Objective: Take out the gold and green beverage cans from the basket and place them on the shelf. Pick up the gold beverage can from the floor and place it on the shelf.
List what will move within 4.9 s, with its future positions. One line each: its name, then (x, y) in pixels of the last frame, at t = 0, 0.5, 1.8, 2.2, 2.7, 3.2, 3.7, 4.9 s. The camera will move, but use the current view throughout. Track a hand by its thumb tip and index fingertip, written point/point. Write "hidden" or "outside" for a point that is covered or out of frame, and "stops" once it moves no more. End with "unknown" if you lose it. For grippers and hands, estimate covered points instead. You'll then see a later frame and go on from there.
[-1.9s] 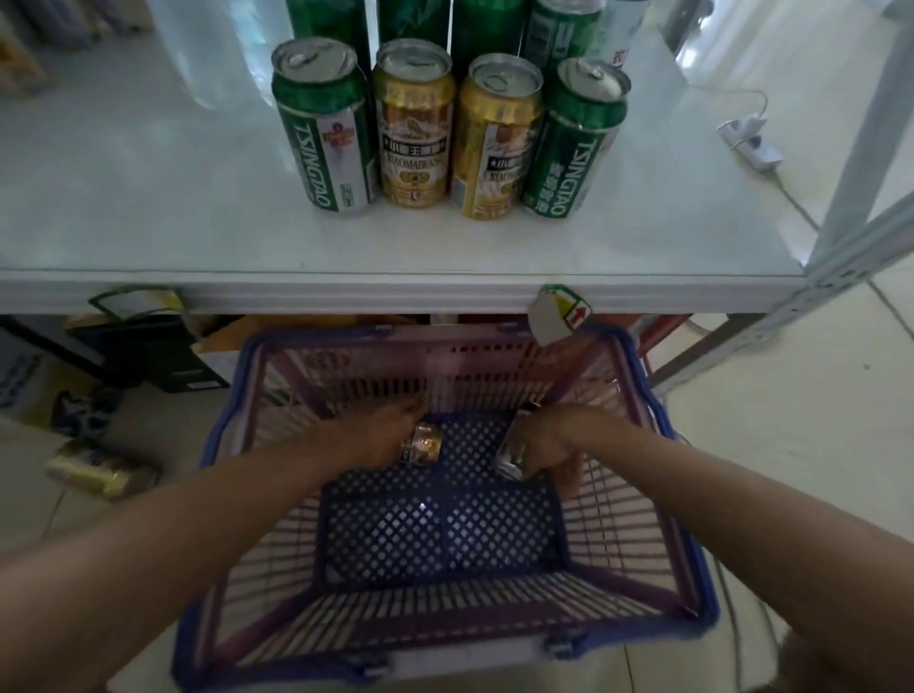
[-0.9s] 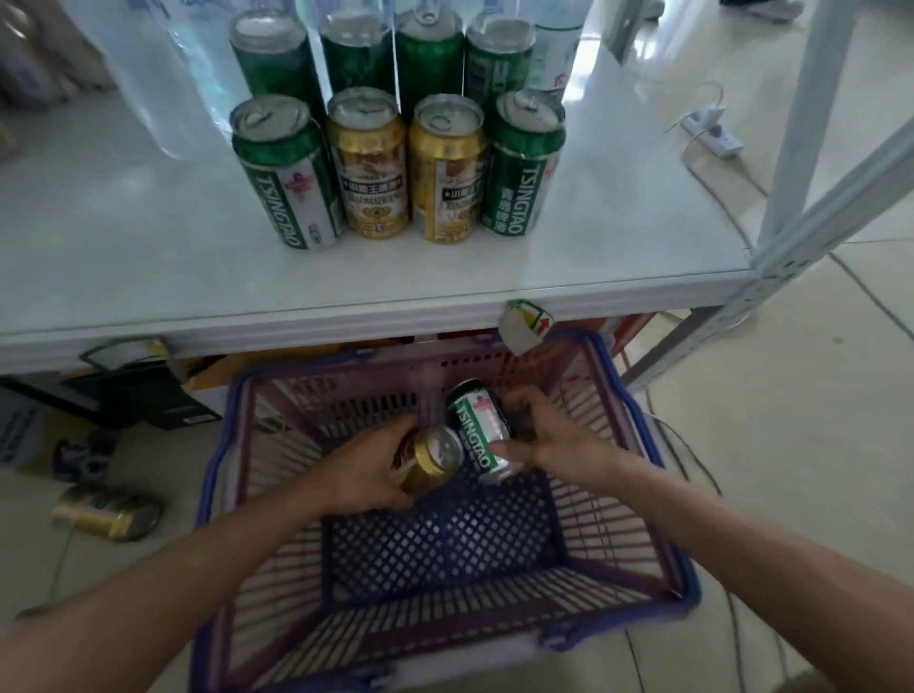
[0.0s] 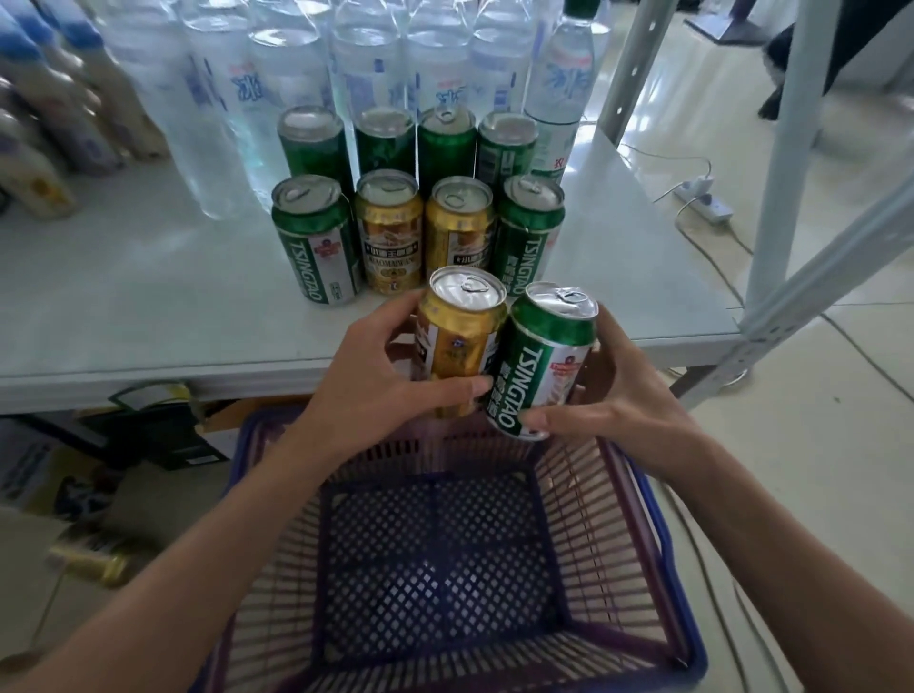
gold beverage can: (458, 337) (511, 284) (591, 248) (589, 231) (583, 226) stops
green Tsingtao can: (541, 360) (636, 251) (567, 166) stops
gold beverage can: (100, 554) (100, 554) (100, 554) (100, 554) (100, 554) (100, 554) (71, 548) (165, 384)
gold beverage can: (42, 676) (42, 676) (42, 676) (42, 676) (42, 676) (42, 676) (39, 669) outside
left hand: (488, 382)/(461, 300) (551, 324)/(506, 254) (543, 311)/(543, 251) (482, 321)/(497, 290) (218, 445)/(214, 474) outside (48, 637)/(2, 675) outside
right hand: (529, 426)/(542, 319) (588, 293)/(658, 220) (581, 300)/(587, 259) (568, 276)/(589, 240) (440, 417)/(444, 427) (113, 571)/(117, 575) (87, 577)/(69, 570) (149, 467)/(157, 360)

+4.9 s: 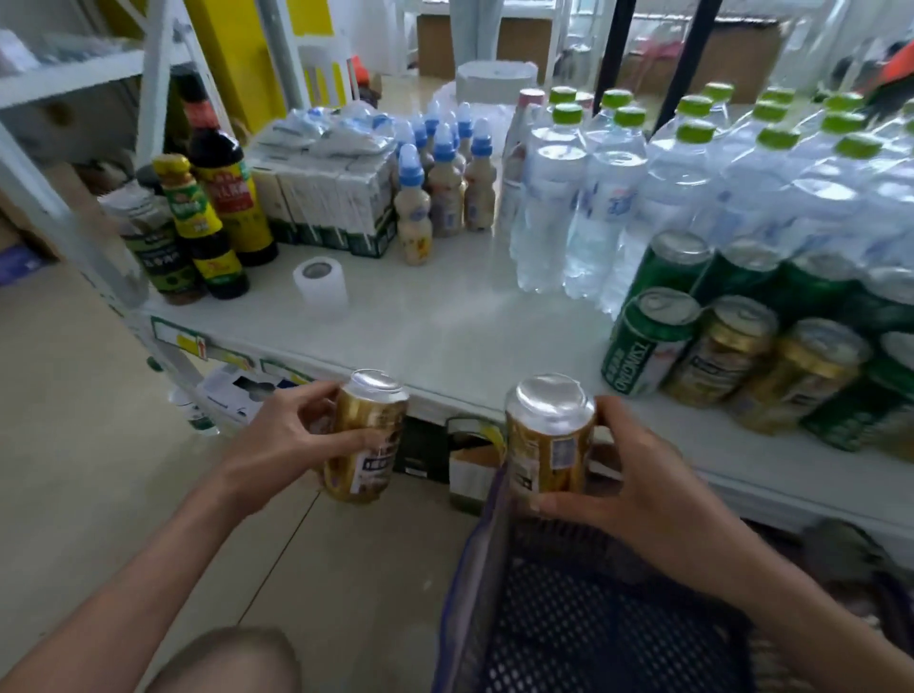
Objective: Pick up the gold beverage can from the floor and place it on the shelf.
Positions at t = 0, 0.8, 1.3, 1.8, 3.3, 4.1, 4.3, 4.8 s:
gold beverage can: (894, 429) (894, 429) (894, 429) (894, 429) (894, 429) (894, 429) outside outside
gold beverage can: (548, 440) outside outside outside outside outside stops
gold beverage can: (364, 436) (656, 411) (694, 415) (740, 418) outside outside outside outside
left hand: (384, 441)/(375, 394) (724, 396)/(695, 384) (733, 431)/(701, 382) (805, 439)/(792, 361) outside outside outside outside
right hand: (531, 507)/(554, 421) outside outside outside outside outside outside outside

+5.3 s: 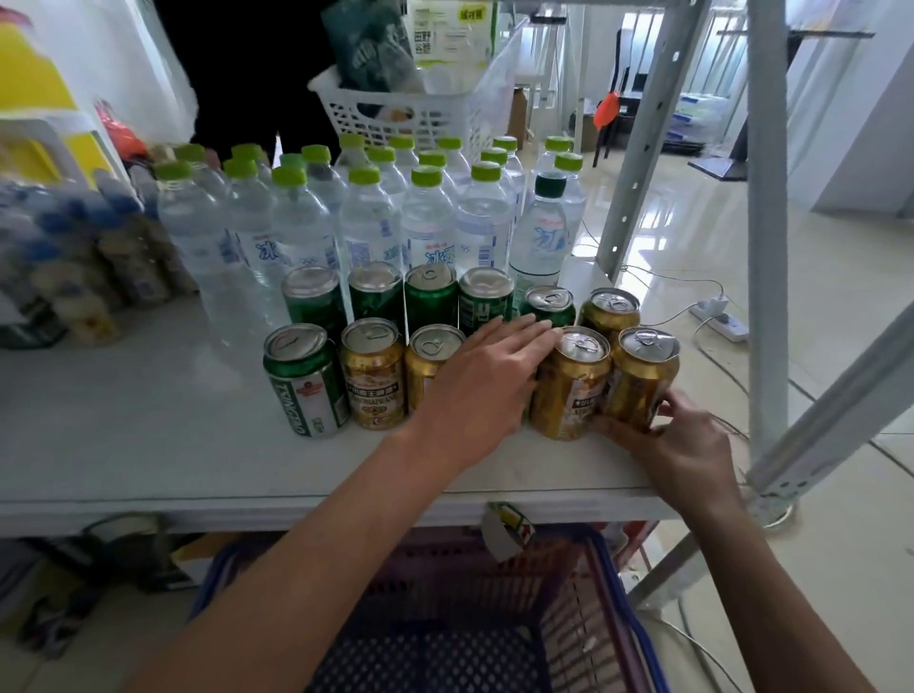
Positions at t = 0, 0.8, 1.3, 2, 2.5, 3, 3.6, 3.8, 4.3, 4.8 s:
left hand: (533, 377)/(560, 313) (525, 317)/(502, 274) (512, 306)/(495, 260) (561, 430)/(547, 432) (539, 448)/(561, 417) (381, 385)/(378, 362) (354, 403)/(320, 354) (348, 402)/(293, 345) (534, 380)/(505, 299) (532, 377)/(514, 313)
right hand: (597, 415)/(631, 395) (619, 425)/(658, 405) (615, 440)/(649, 419) (587, 425)/(637, 413) (559, 424)/(640, 406) (579, 428)/(646, 391) (570, 424)/(619, 366) (566, 425)/(620, 358) (575, 418)/(629, 366) (568, 423)/(631, 368)

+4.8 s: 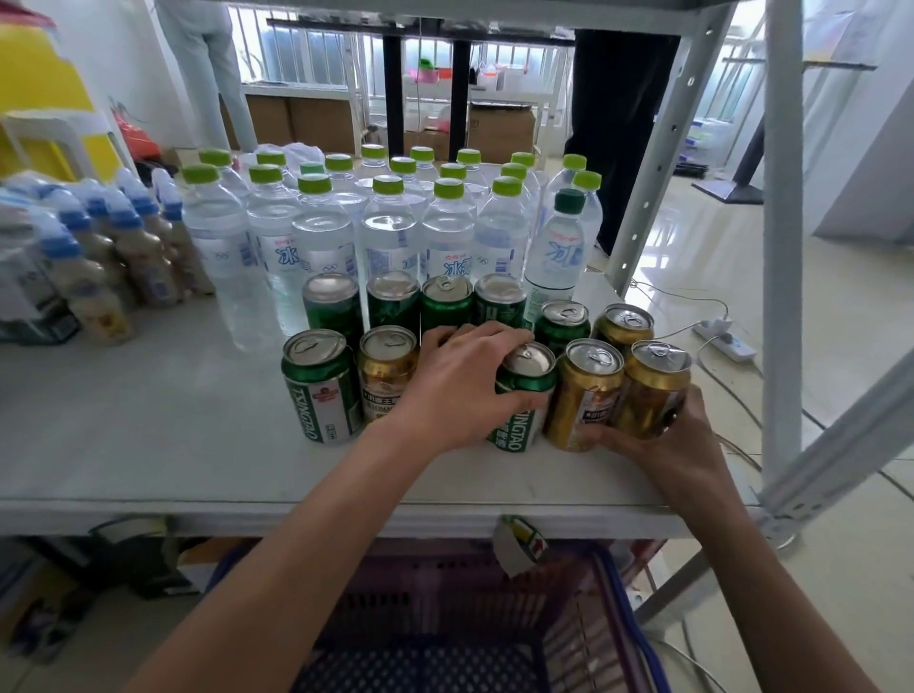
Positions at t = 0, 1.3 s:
left hand: (549, 390)/(532, 325) (535, 407)/(529, 332)
right hand: (583, 437)/(645, 384) (593, 345)/(610, 308)

